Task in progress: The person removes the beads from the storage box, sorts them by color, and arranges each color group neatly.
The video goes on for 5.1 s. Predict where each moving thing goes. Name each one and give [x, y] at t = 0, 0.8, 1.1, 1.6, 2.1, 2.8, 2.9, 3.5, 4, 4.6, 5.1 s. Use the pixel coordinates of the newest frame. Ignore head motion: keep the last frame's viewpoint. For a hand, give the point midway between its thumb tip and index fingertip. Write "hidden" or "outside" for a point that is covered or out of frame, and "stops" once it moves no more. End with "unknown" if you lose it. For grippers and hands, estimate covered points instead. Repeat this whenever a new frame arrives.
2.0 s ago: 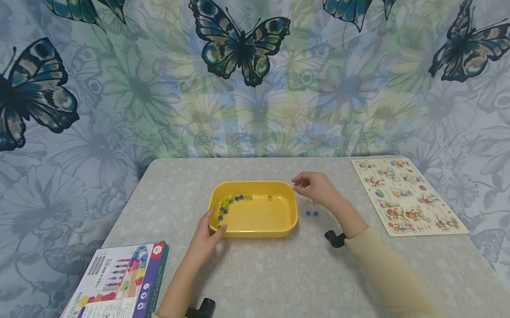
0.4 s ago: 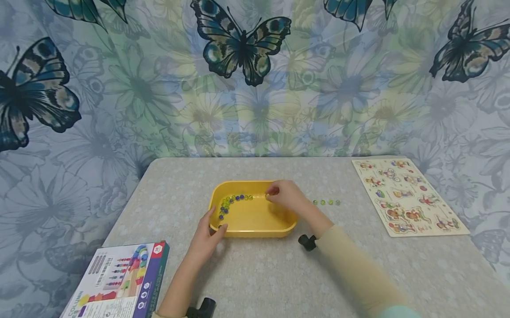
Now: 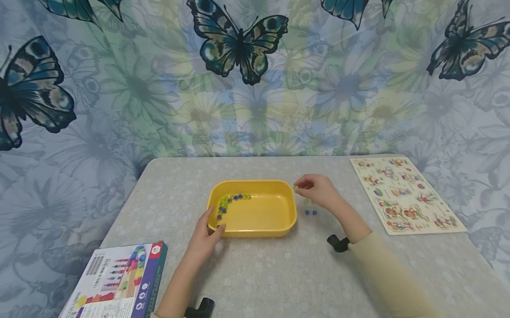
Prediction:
green glass bead: [296, 187] [345, 196] stops
right hand: [288, 189] [338, 197] [337, 199] [336, 200] [326, 188] [263, 214] [263, 218] [271, 225] [256, 226] [234, 226] [216, 225]

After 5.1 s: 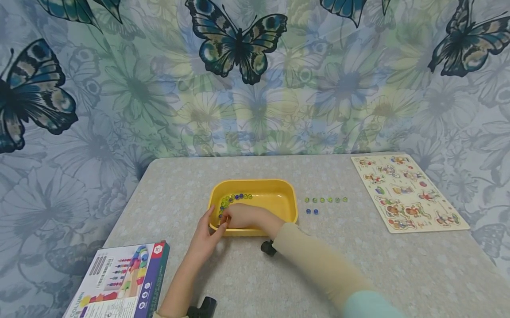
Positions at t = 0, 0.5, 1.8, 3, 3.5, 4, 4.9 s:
blue glass bead: hidden hidden [292, 201] [324, 212] stops
right hand: [217, 226] [216, 225] [286, 203] [315, 209] [271, 201] [233, 224] [217, 227]

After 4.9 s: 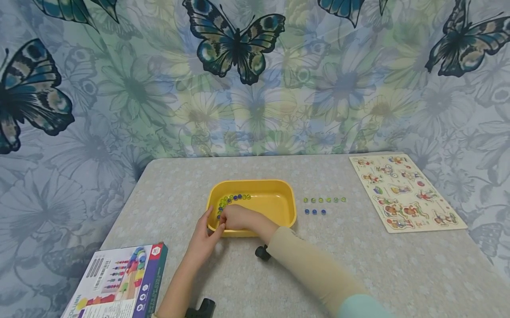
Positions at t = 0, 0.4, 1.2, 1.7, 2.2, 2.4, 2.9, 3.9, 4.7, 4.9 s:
blue glass bead: hidden hidden [302, 200] [332, 210] stops
blue glass bead: hidden hidden hidden hidden hidden hidden hidden hidden [230, 218] [255, 210]
right hand: [215, 228] [223, 225] [295, 202] [325, 211] [324, 213] [324, 208] [292, 196] [217, 228] [226, 220] [249, 212]

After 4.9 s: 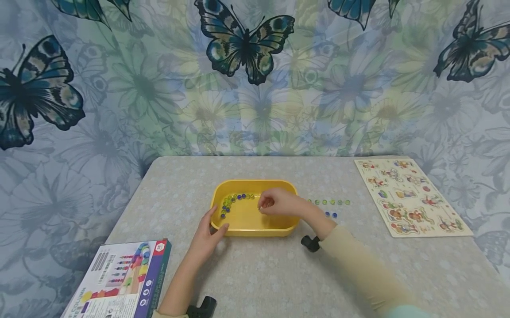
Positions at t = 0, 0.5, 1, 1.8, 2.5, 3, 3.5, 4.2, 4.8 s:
blue glass bead: [260, 208] [325, 201] [344, 213] stops
blue glass bead: [222, 216] [222, 216] [222, 216] [222, 216] [222, 216] [222, 216] [222, 215] [228, 211] [290, 196]
right hand: [254, 210] [317, 203] [337, 215] [335, 206] [272, 200] [228, 214] [216, 217] [222, 214] [283, 199]

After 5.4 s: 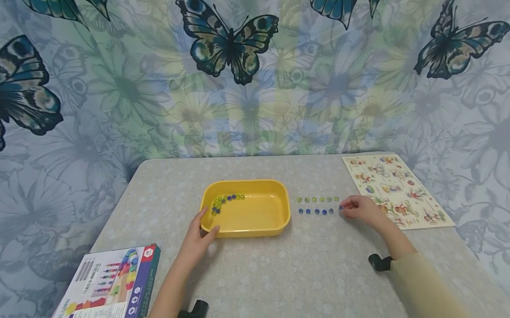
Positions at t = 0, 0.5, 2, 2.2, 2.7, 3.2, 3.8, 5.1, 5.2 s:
green glass bead: [242, 196] [242, 196] [242, 196] [242, 196] [242, 197] [245, 198] [303, 185] [343, 197] [343, 199]
right hand: [334, 209] [330, 211] [246, 196] [239, 197] [234, 198] [241, 202] [296, 186] [338, 198] [338, 197]

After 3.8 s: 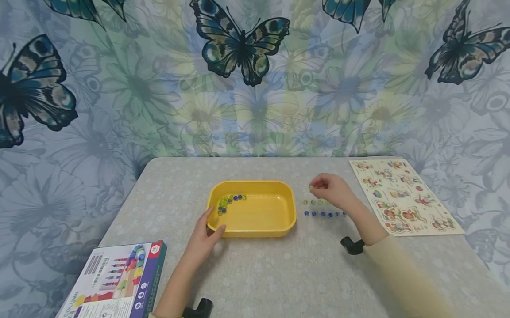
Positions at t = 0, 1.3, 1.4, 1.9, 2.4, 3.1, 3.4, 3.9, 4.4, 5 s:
green glass bead: [311, 187] [351, 200] stops
green glass bead: [244, 197] [244, 197] [244, 197] [244, 197] [244, 197] [244, 197] [244, 196] [246, 198] [286, 179] [357, 195]
right hand: [304, 188] [344, 201] [345, 200] [311, 190] [256, 194] [237, 198] [237, 199] [242, 201] [279, 181] [349, 195]

